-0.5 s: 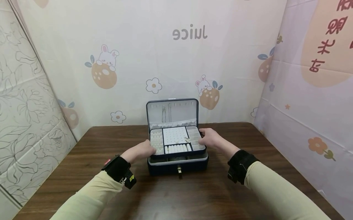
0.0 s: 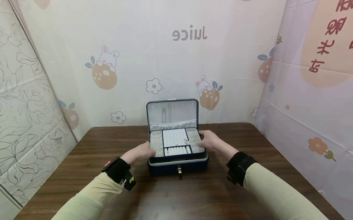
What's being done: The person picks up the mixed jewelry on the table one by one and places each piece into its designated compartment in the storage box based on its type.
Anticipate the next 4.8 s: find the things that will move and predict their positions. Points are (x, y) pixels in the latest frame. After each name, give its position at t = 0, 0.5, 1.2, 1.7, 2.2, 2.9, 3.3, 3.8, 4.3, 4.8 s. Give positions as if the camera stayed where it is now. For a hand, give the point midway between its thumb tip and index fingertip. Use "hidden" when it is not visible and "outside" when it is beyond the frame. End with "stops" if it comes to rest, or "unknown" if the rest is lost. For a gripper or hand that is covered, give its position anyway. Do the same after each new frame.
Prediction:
left hand: (155, 151) (154, 150) (155, 151) (155, 151) (150, 123) unknown
right hand: (205, 139) (206, 140) (205, 143) (206, 144) (207, 146) stops

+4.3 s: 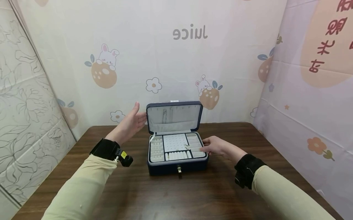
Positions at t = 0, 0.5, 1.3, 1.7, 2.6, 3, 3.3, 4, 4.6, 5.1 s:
navy jewelry box lid: (174, 117) (175, 119) (175, 120) (176, 121) (176, 124) (177, 125) (177, 126) (177, 129) (177, 132) (177, 135)
right hand: (206, 146) (206, 147) (207, 146) (207, 146) (207, 144) (210, 136) (210, 133) (211, 128) (211, 133) (213, 140)

